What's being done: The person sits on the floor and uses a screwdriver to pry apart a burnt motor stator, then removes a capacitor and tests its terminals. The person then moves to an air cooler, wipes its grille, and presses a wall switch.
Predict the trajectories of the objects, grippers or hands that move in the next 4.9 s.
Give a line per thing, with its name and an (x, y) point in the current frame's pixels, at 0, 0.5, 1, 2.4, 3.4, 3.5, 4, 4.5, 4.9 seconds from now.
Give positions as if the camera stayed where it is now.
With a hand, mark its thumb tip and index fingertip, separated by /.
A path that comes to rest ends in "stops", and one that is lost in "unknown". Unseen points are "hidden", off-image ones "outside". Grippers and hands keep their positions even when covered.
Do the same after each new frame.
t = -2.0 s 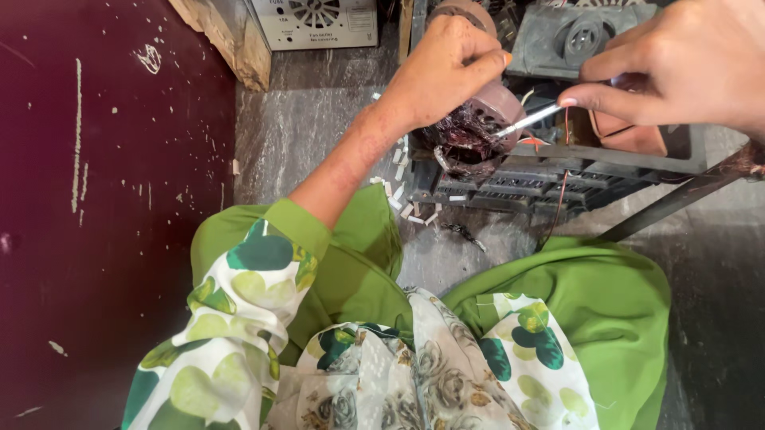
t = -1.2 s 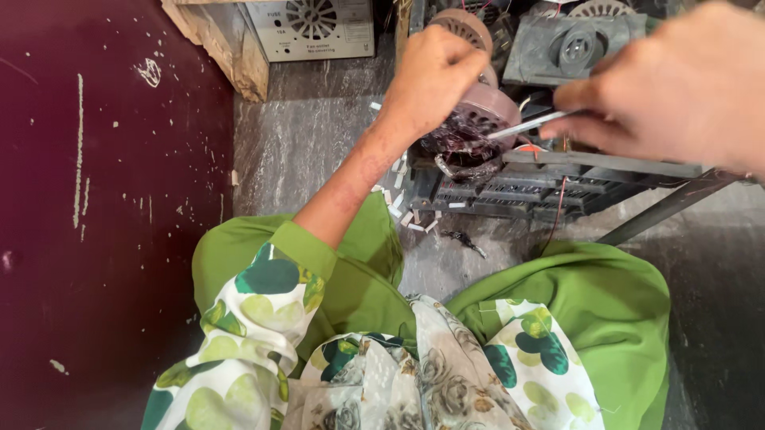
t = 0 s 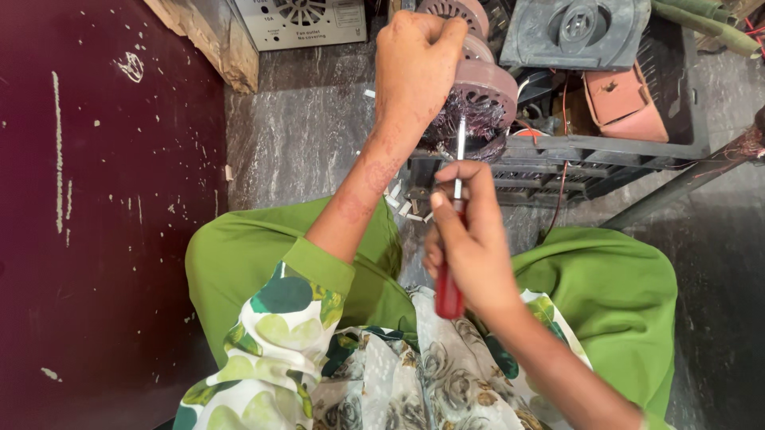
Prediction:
burnt motor stator with dark windings: (476, 107) (450, 100) (458, 87) (469, 114) (461, 97) (464, 98) (456, 108) stops
red-handled screwdriver: (457, 213) (434, 199) (548, 160) (621, 72) (571, 65) (559, 53) (556, 105) (558, 41) (549, 104)
left hand: (456, 20)/(450, 53) (426, 21)/(422, 51) (439, 8)/(429, 38) (497, 43)/(464, 52) (481, 21)/(462, 38) (484, 27)/(464, 40) (476, 27)/(463, 41) (492, 27)/(470, 42) (463, 18)/(449, 39)
right hand: (432, 194)/(443, 177) (409, 196)/(445, 160) (534, 189)/(529, 122) (607, 112)/(592, 71) (540, 76)/(561, 58) (547, 78)/(575, 44) (513, 131)/(543, 122) (563, 34)/(565, 22) (508, 125)/(539, 112)

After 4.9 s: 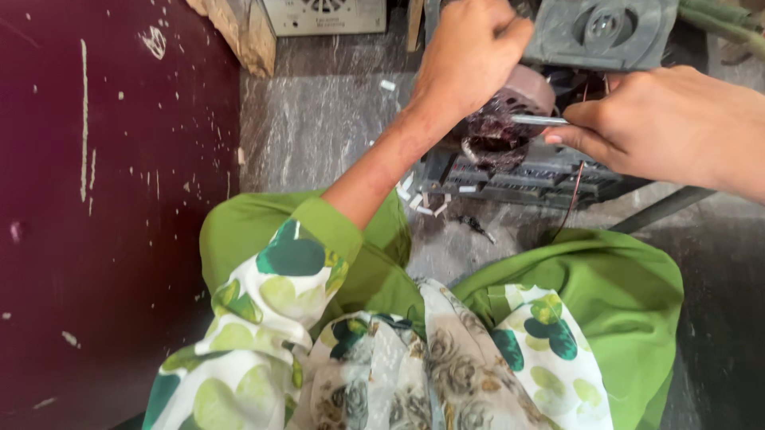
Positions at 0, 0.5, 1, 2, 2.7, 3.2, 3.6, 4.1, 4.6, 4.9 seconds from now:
burnt motor stator with dark windings: (504, 117) (506, 136) (506, 129) (461, 110) (442, 91) (454, 95) (470, 107) (453, 105) stops
red-handled screwdriver: (604, 124) (567, 209) (524, 227) (485, 195) (500, 109) (518, 83) (529, 74) (535, 95) (586, 93) (589, 104)
left hand: (518, 25)/(498, 47) (531, 46)/(505, 73) (530, 41)/(505, 66) (444, 20)/(446, 39) (429, 17)/(437, 41) (443, 32)/(461, 46) (473, 38)/(474, 59) (432, 29)/(428, 69) (421, 26)/(421, 64) (419, 29)/(418, 71)
right hand: (557, 143)/(589, 131) (521, 175)/(555, 222) (503, 170)/(506, 219) (481, 156)/(462, 180) (473, 82)/(475, 77) (479, 66)/(500, 59) (504, 51)/(497, 52) (519, 120)/(528, 54) (594, 109)/(561, 76) (590, 132)/(566, 87)

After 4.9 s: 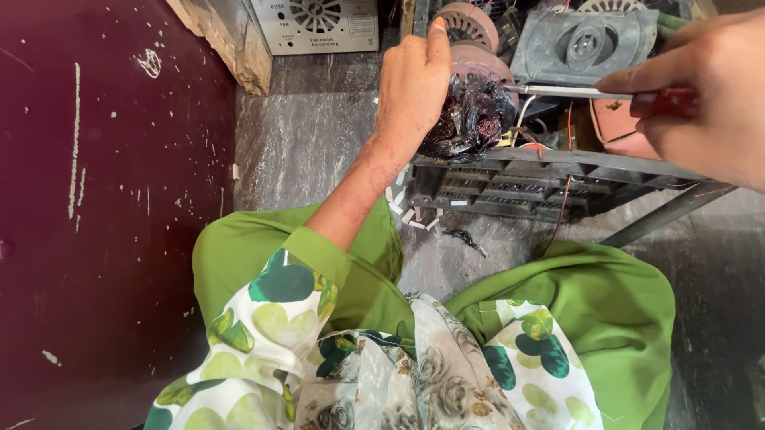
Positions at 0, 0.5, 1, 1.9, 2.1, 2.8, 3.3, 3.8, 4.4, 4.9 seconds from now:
burnt motor stator with dark windings: (469, 107) (460, 107) (459, 109) (456, 118) (458, 123) (459, 136) (449, 132) (442, 142) (424, 144) (418, 143)
red-handled screwdriver: (633, 100) (604, 82) (611, 92) (630, 100) (641, 164) (617, 262) (613, 268) (587, 300) (470, 112) (470, 114)
left hand: (439, 22)/(435, 70) (432, 17)/(420, 63) (418, 24)/(416, 71) (420, 39)/(420, 87) (420, 42)/(420, 86) (419, 57)/(417, 102) (409, 52)/(408, 99) (403, 66)/(403, 107) (382, 71)/(389, 110) (391, 71)/(393, 110)
right hand: (634, 133)/(606, 82) (564, 111)/(595, 110) (576, 106)/(568, 81) (564, 124)/(570, 106) (582, 105)/(572, 88) (692, 300)/(675, 245) (666, 302)/(657, 241) (655, 285)/(647, 215) (424, 89)/(450, 112) (434, 85)/(459, 114)

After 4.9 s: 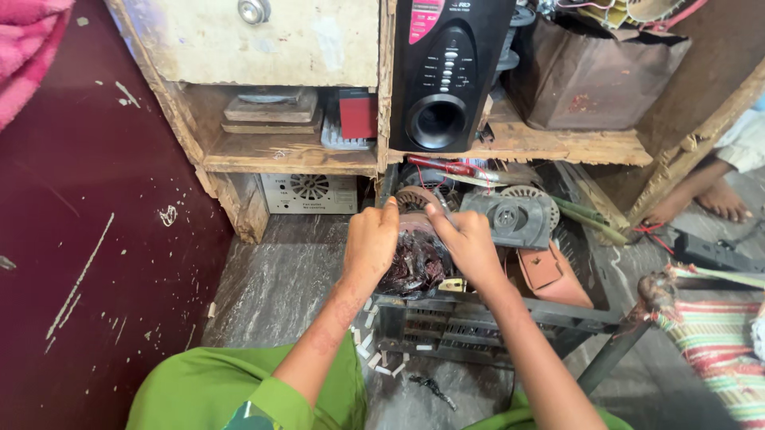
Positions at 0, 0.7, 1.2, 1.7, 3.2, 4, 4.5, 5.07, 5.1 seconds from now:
burnt motor stator with dark windings: (415, 256) (395, 281) (408, 281) (406, 283) (407, 281) (408, 295) stops
red-handled screwdriver: (460, 232) (452, 274) (468, 280) (467, 274) (465, 271) (456, 271) (522, 258) (514, 294) (513, 298)
left hand: (393, 195)/(393, 228) (357, 220)/(360, 247) (364, 222)/(369, 251) (364, 224)/(369, 256) (379, 222)/(382, 254) (422, 236)/(399, 261) (407, 235)/(387, 254) stops
right hand: (428, 206)/(450, 233) (430, 248)/(433, 286) (446, 257)/(444, 301) (449, 258)/(446, 303) (447, 254)/(436, 287) (435, 249)/(430, 268) (545, 236)/(533, 245) (502, 285)/(530, 232) (498, 289)/(523, 232)

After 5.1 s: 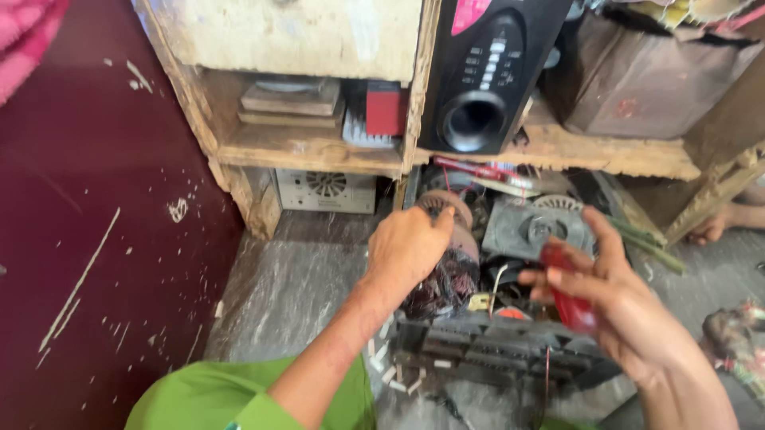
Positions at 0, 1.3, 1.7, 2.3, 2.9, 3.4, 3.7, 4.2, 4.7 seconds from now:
burnt motor stator with dark windings: (446, 276) (440, 282) (441, 283) (443, 291) (443, 297) (440, 329) (444, 352) (451, 393) (441, 290)
red-handled screwdriver: (569, 284) (562, 216) (550, 215) (525, 219) (476, 204) (427, 220) (521, 279) (569, 314) (594, 265)
left hand: (450, 213)/(427, 234) (445, 220)/(422, 245) (444, 222)/(421, 247) (447, 231)/(425, 256) (450, 245)/(431, 266) (432, 276)/(424, 284) (477, 374)/(452, 376) (448, 340)/(421, 362) (439, 234)/(421, 254)
right hand: (555, 273)/(582, 211) (599, 190)/(625, 161) (595, 192)/(585, 171) (560, 187)/(540, 179) (496, 148)/(478, 170) (432, 161)/(420, 194) (551, 226)/(512, 241) (626, 259)/(569, 269) (705, 239)/(623, 225)

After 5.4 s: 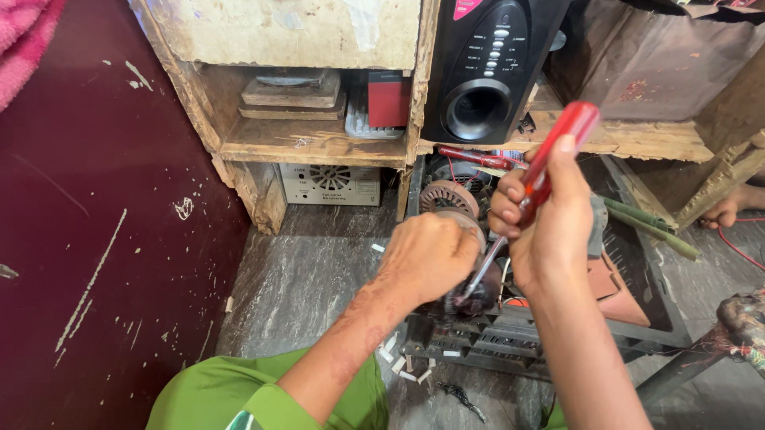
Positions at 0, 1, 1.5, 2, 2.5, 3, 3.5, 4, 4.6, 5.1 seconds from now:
burnt motor stator with dark windings: (466, 282) (457, 276) (464, 274) (436, 270) (442, 274) (439, 266) (449, 274) (445, 275) (450, 256) (453, 273)
red-handled screwdriver: (530, 198) (555, 251) (513, 386) (626, 280) (613, 253) (600, 226) (566, 193) (597, 229) (593, 225) (583, 219)
left hand: (471, 228)/(448, 248) (456, 222)/(441, 238) (454, 212)/(439, 229) (403, 216)/(403, 236) (408, 220)/(405, 241) (411, 213)/(406, 234) (430, 215)/(421, 242) (426, 214)/(417, 239) (434, 197)/(427, 216) (454, 220)/(439, 235)
right hand: (585, 137)/(542, 159) (570, 222)/(558, 230) (504, 385)/(516, 375) (722, 245)/(658, 259) unknown

